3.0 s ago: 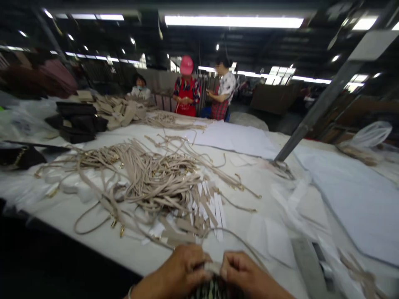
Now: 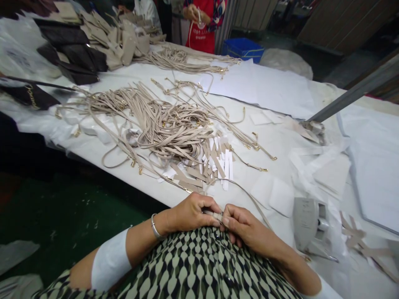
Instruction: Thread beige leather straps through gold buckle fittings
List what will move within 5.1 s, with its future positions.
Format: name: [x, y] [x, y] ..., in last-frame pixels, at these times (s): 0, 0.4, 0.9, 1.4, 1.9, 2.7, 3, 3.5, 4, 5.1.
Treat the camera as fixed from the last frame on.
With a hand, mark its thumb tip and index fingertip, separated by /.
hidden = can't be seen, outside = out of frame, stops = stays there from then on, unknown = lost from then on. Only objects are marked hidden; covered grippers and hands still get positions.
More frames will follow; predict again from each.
beige leather strap with gold buckle: [219, 218] [216, 219] [212, 210] [218, 204] [210, 202] [227, 166] [212, 161] [209, 166] [210, 170] hidden
left hand: [220, 227]/[219, 219] [220, 229]/[218, 222] [220, 222]/[217, 211] [212, 203]/[209, 204] [212, 205]/[206, 204] [191, 155]/[186, 157] [194, 155]/[189, 158] [200, 167]/[200, 166] [205, 170]/[204, 171] unknown
right hand: [221, 217]/[225, 228] [218, 218]/[226, 228] [215, 209]/[221, 204] [221, 191]/[221, 204] [214, 201]/[219, 209] [238, 165]/[233, 173] [217, 159]/[209, 171] [214, 163]/[214, 175] [211, 172]/[216, 180] unknown

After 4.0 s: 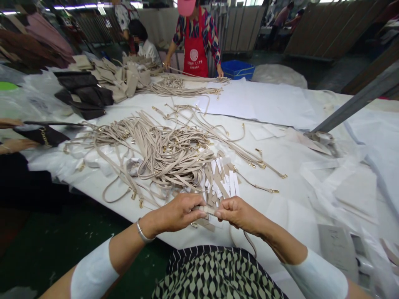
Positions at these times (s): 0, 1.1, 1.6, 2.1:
beige leather strap with gold buckle: [212, 211] hidden [200, 201] [232, 124]

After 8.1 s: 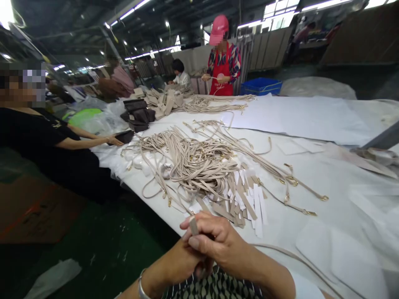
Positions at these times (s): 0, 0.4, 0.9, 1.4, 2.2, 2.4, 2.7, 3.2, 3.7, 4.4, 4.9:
long beige leather strap with gold clasp: [249, 246] [251, 241] [253, 236] [254, 232] [240, 223] [240, 223] [254, 223] [260, 219] [250, 220] [245, 218] [240, 219]
short beige strap with gold buckle: hidden hidden hidden [209, 176] [221, 217] [226, 216] [234, 212] [236, 202] [228, 204] [221, 213] [232, 224]
left hand: [215, 249]/[212, 261] [204, 156]/[205, 157] [210, 152]/[209, 151] [215, 168]/[214, 170] [219, 217]/[216, 231] [217, 220]/[217, 205] [238, 218]/[240, 210] [240, 204]/[248, 202] [227, 199]/[242, 198] [213, 193]/[231, 194] [232, 207]/[240, 203]

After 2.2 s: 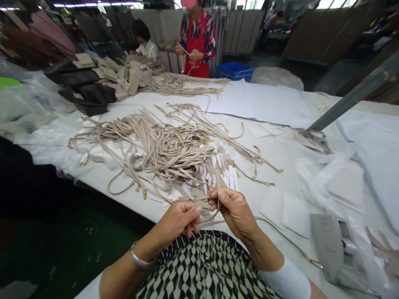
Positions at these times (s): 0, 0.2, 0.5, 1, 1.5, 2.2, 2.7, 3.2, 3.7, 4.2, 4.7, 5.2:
long beige leather strap with gold clasp: [219, 203] [220, 203] [233, 201] [237, 196] [228, 199] [224, 197] [219, 199] [236, 209] [240, 202] [230, 199] [232, 190] [233, 192]
short beige strap with gold buckle: [201, 200] [206, 199] [213, 193] [215, 183] [207, 188] [201, 197] [212, 204] [224, 204] [220, 193] [221, 194] [215, 199] [215, 201]
left hand: [199, 201]/[196, 214] [197, 204]/[196, 190] [217, 199]/[219, 191] [219, 185]/[226, 182] [206, 183]/[221, 180] [192, 178]/[210, 177] [212, 189]/[219, 184] [229, 209]/[229, 201] [223, 192]/[225, 188] [227, 201]/[225, 189] [222, 202]/[222, 194] [222, 201]/[225, 197]
right hand: [219, 192]/[213, 197] [218, 191]/[212, 197] [230, 183]/[222, 189] [239, 194]/[236, 208] [231, 195]/[229, 210] [222, 194]/[217, 202] [217, 197]/[220, 207] [231, 198]/[236, 208] [241, 197]/[238, 211] [232, 191]/[227, 185] [232, 186]/[226, 188] [243, 181]/[237, 183]

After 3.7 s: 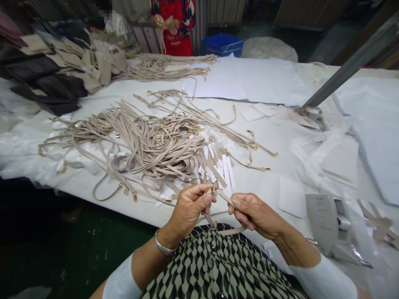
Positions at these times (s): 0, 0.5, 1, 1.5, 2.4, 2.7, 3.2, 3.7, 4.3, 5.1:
long beige leather strap with gold clasp: [232, 203] [220, 203] [222, 191] [224, 192] [228, 189] [228, 190] [223, 195] [219, 200] [217, 207] [222, 207]
short beige strap with gold buckle: [209, 196] [209, 198] [204, 203] [203, 205] [207, 206] [210, 204] [205, 206] [200, 210] [196, 216] [200, 211]
left hand: [212, 196]/[215, 188] [217, 206]/[214, 191] [212, 205]/[212, 196] [212, 205]/[215, 199] [214, 202]/[218, 199] [210, 202]/[217, 194] [208, 203]/[214, 199] [204, 207]/[209, 202] [200, 212]/[205, 207] [205, 210]/[210, 206]
right hand: [233, 198]/[231, 213] [221, 194]/[217, 185] [221, 188]/[215, 189] [234, 178]/[228, 182] [225, 190]/[221, 191] [228, 189]/[223, 189] [222, 195]/[217, 194] [219, 199]/[214, 198] [217, 207]/[213, 206] [216, 210]/[213, 204]

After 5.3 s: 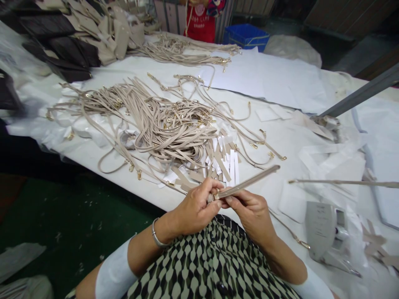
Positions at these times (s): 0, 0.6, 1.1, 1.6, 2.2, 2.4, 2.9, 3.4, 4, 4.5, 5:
long beige leather strap with gold clasp: [233, 190] [230, 190] [217, 218] [219, 193] [232, 200] [234, 202] [229, 202] [225, 202] [224, 202] [224, 200] [201, 192]
short beige strap with gold buckle: [213, 197] [212, 199] [213, 204] [214, 203] [213, 201] [216, 201] [216, 203] [215, 203] [214, 204] [214, 204] [190, 182]
left hand: [220, 202]/[225, 191] [225, 204]/[223, 199] [229, 213]/[221, 212] [221, 207]/[225, 206] [222, 205]/[224, 202] [223, 205]/[226, 203] [225, 208]/[227, 203] [225, 209]/[226, 202] [225, 212]/[226, 204] [225, 211]/[226, 207] [192, 181]/[197, 181]
right hand: [226, 196]/[221, 192] [223, 197]/[219, 198] [222, 213]/[218, 211] [224, 195]/[227, 201] [242, 204]/[251, 209] [244, 205]/[253, 209] [232, 201]/[247, 207] [223, 196]/[235, 203] [222, 196]/[232, 204] [222, 194]/[231, 200] [204, 197]/[203, 199]

